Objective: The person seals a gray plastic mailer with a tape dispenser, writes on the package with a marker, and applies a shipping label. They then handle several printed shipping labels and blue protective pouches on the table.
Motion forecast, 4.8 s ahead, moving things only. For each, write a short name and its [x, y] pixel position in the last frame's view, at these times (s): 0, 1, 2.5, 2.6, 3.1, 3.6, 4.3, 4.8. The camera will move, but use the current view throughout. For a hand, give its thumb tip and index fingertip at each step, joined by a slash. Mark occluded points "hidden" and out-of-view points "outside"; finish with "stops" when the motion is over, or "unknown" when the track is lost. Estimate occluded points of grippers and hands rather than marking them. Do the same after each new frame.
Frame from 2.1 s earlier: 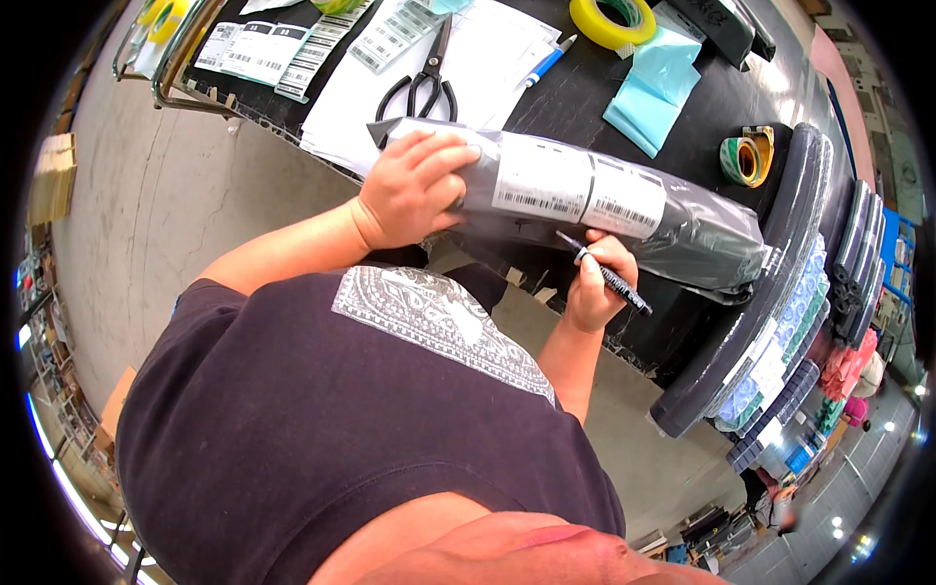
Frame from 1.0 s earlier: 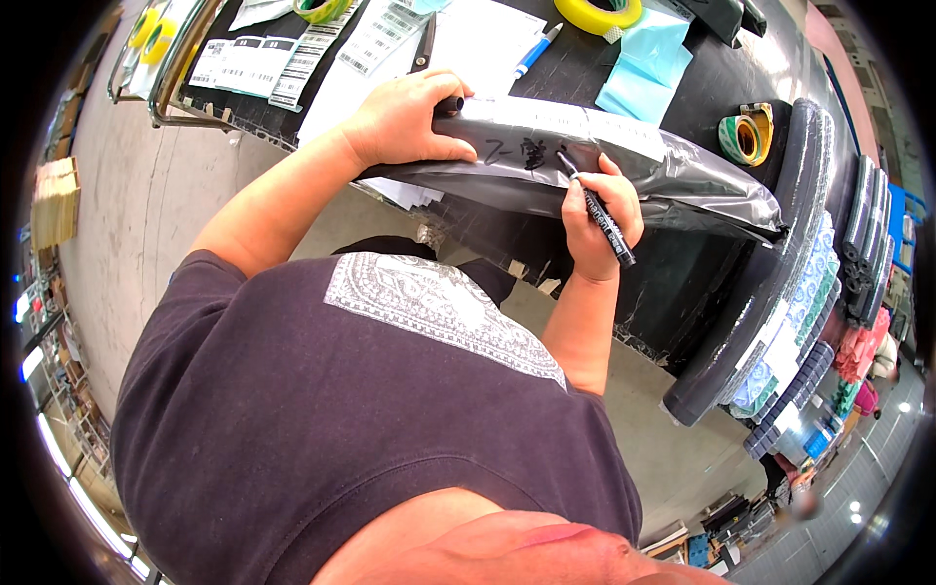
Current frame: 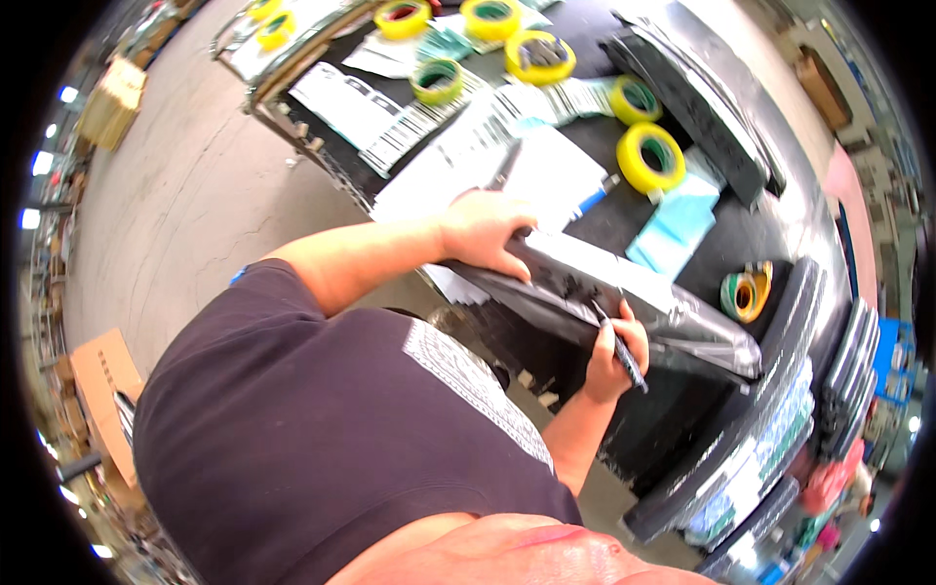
gray plastic mailer package: [600, 297] [608, 302] [609, 304] stops
black marker: [622, 350] [627, 355] [642, 355] [646, 358] [648, 369] [658, 364] stops
black marker cap: [522, 233] [514, 226] [511, 223] stops
left hand: [518, 273]/[528, 228] [513, 264]/[513, 225] [514, 263]/[524, 223] [513, 263]/[522, 223] [513, 262]/[520, 224] [506, 260]/[507, 224] stops
right hand: [608, 327]/[610, 328] [617, 327]/[620, 329] [636, 327]/[642, 326] [636, 331]/[642, 332] [634, 340]/[637, 342] [650, 337]/[654, 338] [653, 335]/[658, 337] [655, 340]/[660, 343]

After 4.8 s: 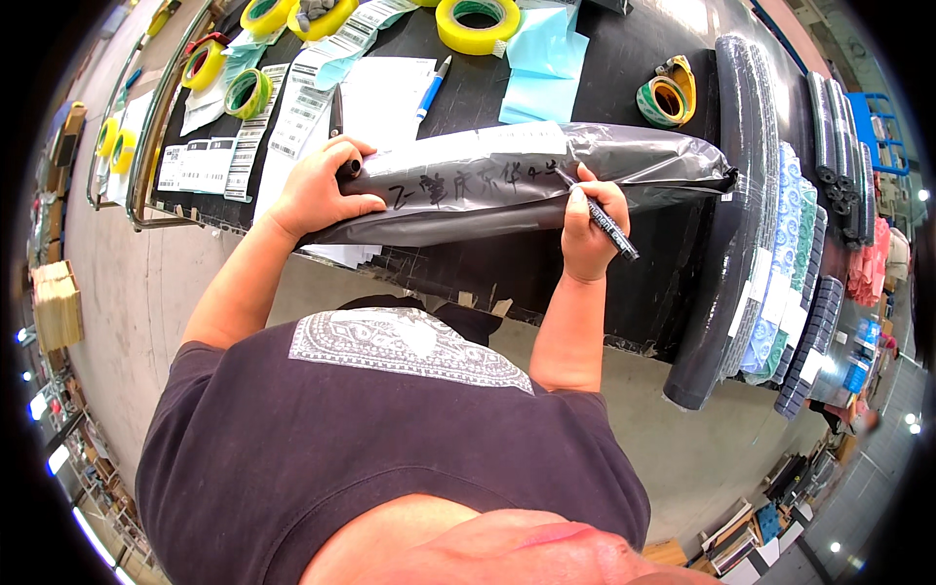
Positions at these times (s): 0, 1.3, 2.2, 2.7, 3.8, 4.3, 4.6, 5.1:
gray plastic mailer package: [512, 181] [478, 133] [511, 228] [505, 236] [515, 308] [501, 308] [500, 265] [482, 217]
black marker: [600, 216] [672, 120] [691, 254] [679, 258] [633, 342] [637, 334] [648, 250] [625, 122]
black marker cap: [350, 170] [300, 100] [359, 310] hidden [316, 314] [311, 315] [307, 301] [300, 278]
left hand: [372, 203]/[348, 173] [318, 118]/[296, 112] [355, 305]/[354, 306] [371, 318]/[369, 313] [328, 307]/[329, 315] [330, 308]/[325, 316] [330, 280]/[348, 288] [326, 269]/[321, 263]
right hand: [575, 191]/[582, 192] [642, 92]/[660, 81] [670, 230]/[704, 225] [665, 232]/[694, 220] [616, 328]/[618, 328] [614, 325]/[627, 320] [617, 240]/[633, 214] [597, 106]/[613, 87]

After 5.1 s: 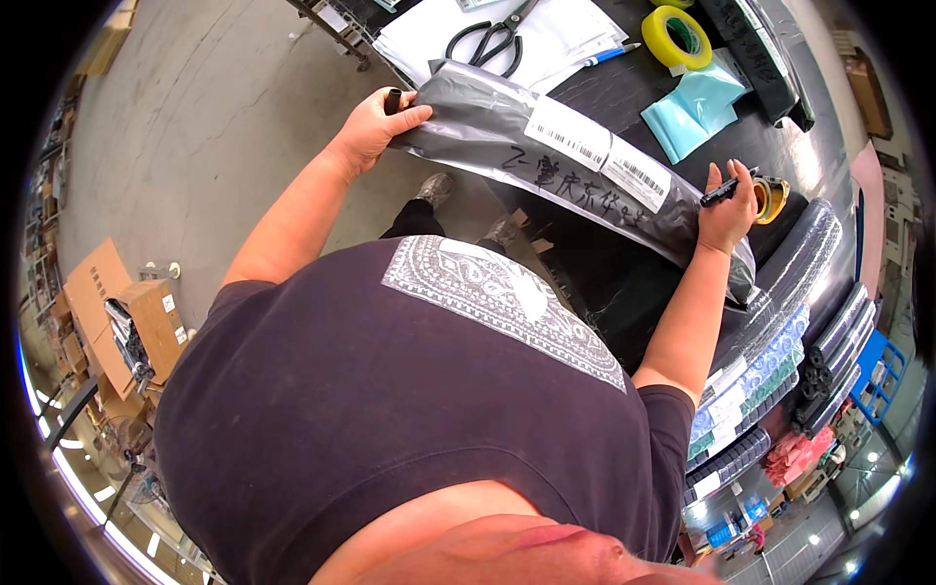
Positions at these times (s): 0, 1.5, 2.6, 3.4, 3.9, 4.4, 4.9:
gray plastic mailer package: [578, 168] [597, 194] [593, 270] [590, 240] [596, 229] [836, 48] [794, 63]
black marker: [725, 190] [739, 322] [659, 256] [737, 328] [741, 305] [875, 210] [851, 144]
black marker cap: [392, 101] [370, 63] [612, 214] hidden hidden hidden hidden
left hand: [426, 109]/[416, 104] [401, 61]/[389, 70] [592, 225]/[611, 204] [398, 123]/[418, 140] [367, 127]/[390, 116] unknown
right hand: [713, 164]/[736, 162] [746, 304]/[765, 309] [654, 245]/[655, 231] [736, 310]/[754, 313] [741, 287]/[752, 287] [880, 196]/[879, 202] [846, 126]/[851, 141]

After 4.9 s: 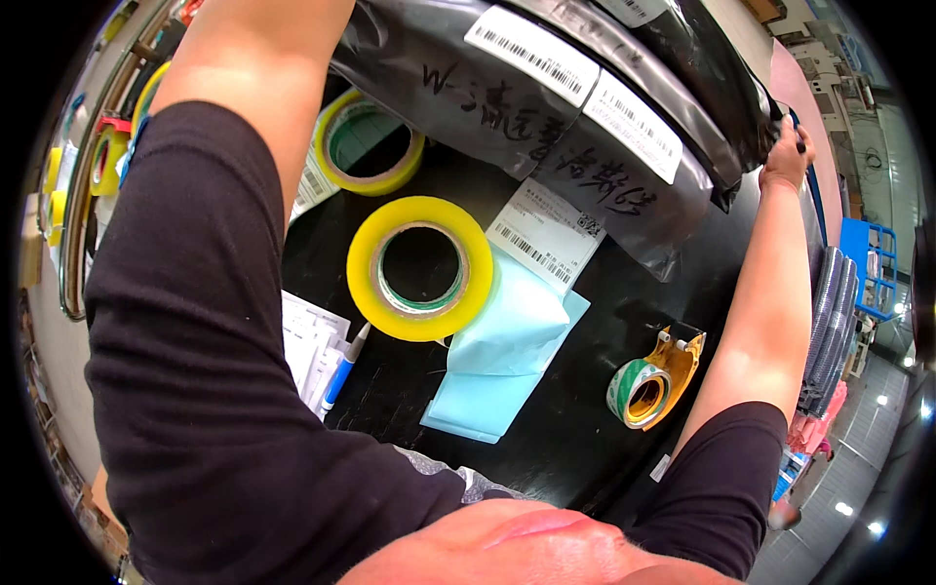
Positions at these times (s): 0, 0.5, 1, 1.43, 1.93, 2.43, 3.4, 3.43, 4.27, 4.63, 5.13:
gray plastic mailer package: [680, 51] [728, 97] stops
black marker: [797, 136] [792, 154] [687, 500] [352, 481] [326, 440] [304, 399] [356, 444] [358, 446] [327, 446] [314, 443] [365, 487]
black scissors: [243, 402] [243, 402] [243, 402] [243, 402] [265, 384] [280, 416] [322, 452] [324, 457] [293, 460] [280, 459] [276, 462]
white paper sheets: [310, 344] [310, 344] [310, 344] [310, 344] [310, 344] [310, 344] [275, 369] [271, 371] stops
left hand: outside outside [123, 405]/[106, 360] [245, 420]/[218, 387] [262, 427]/[247, 392] [264, 417]/[258, 389] [220, 429]/[222, 414] [221, 431]/[222, 416] [250, 458]/[242, 429] [250, 454]/[243, 426] [244, 444]/[238, 419]
right hand: [785, 113]/[793, 126] [779, 135]/[788, 128] [677, 480]/[658, 474] [337, 486]/[346, 471] [277, 403]/[296, 369] [291, 423]/[322, 401] [334, 451]/[359, 426] [334, 451]/[361, 426] [304, 459]/[336, 437] [293, 456]/[322, 433] [358, 491]/[388, 482]

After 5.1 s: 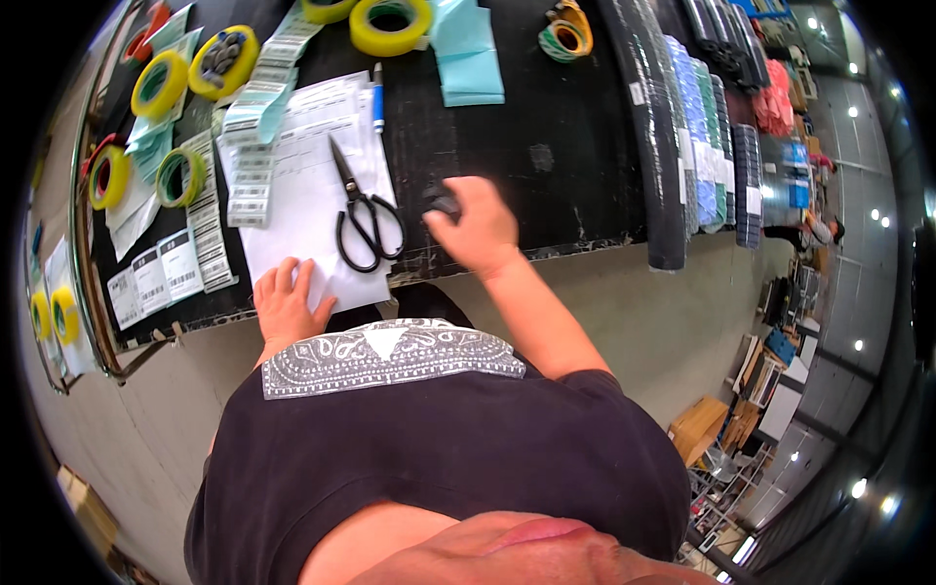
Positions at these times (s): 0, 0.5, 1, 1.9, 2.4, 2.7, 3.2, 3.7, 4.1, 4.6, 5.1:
black marker: [442, 205] [600, 168] [460, 149] [403, 218] [402, 187] [365, 97] [336, 14] [328, 69] [374, 18] outside [435, 8]
long strip of barcode labels on blue backing: [260, 110] [260, 110] [253, 113] [251, 107] [258, 106] [271, 103] [254, 115] [264, 124] [288, 89] [309, 70] [367, 92]
left hand: [326, 302]/[309, 263] [284, 241]/[260, 225] [227, 135]/[206, 124] [238, 108]/[226, 94] [246, 114]/[238, 98] [253, 133]/[245, 118] [236, 146]/[233, 131] [243, 154]/[240, 138] [217, 95]/[231, 85] [261, 134]/[255, 81] [245, 180]/[211, 136]
right hand: [439, 214]/[454, 182] [586, 171]/[594, 159] [449, 160]/[454, 145] [386, 243]/[406, 199] [382, 214]/[398, 177] [334, 96]/[342, 94] [322, 32]/[333, 26] [297, 64]/[308, 62] [347, 4]/[351, 2] outside outside

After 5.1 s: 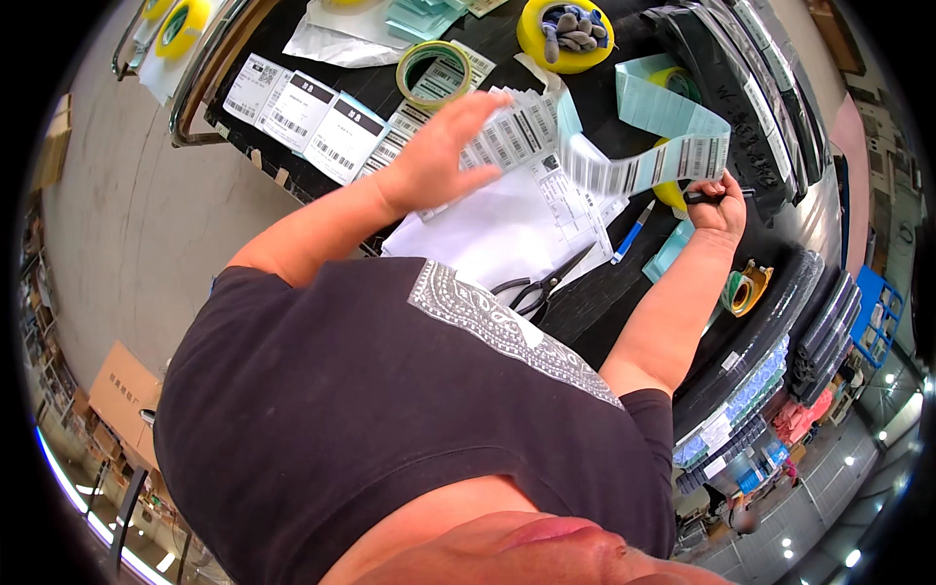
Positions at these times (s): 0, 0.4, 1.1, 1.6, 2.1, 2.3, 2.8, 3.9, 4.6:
black marker: [714, 196] [720, 188] [654, 149] [633, 136] [648, 185] [642, 189] [632, 185] [633, 184] [635, 171]
long strip of barcode labels on blue backing: [607, 173] [580, 114] [572, 107] [570, 115] [577, 150] [577, 155] [576, 163] [575, 149] [584, 139]
left hand: [493, 171]/[517, 110] [500, 131]/[517, 83] [541, 128]/[545, 73] [527, 141]/[537, 90] [488, 191]/[524, 119] [481, 204]/[522, 138] [483, 219]/[531, 176] [567, 142]/[565, 103] [581, 116]/[614, 67]
right hand: [721, 168]/[720, 167] [736, 175]/[733, 169] [625, 151]/[636, 142] [612, 112]/[614, 117] [643, 155]/[635, 154] [637, 158]/[631, 160] [623, 153]/[619, 159] [621, 154]/[624, 139] [602, 148]/[602, 137]

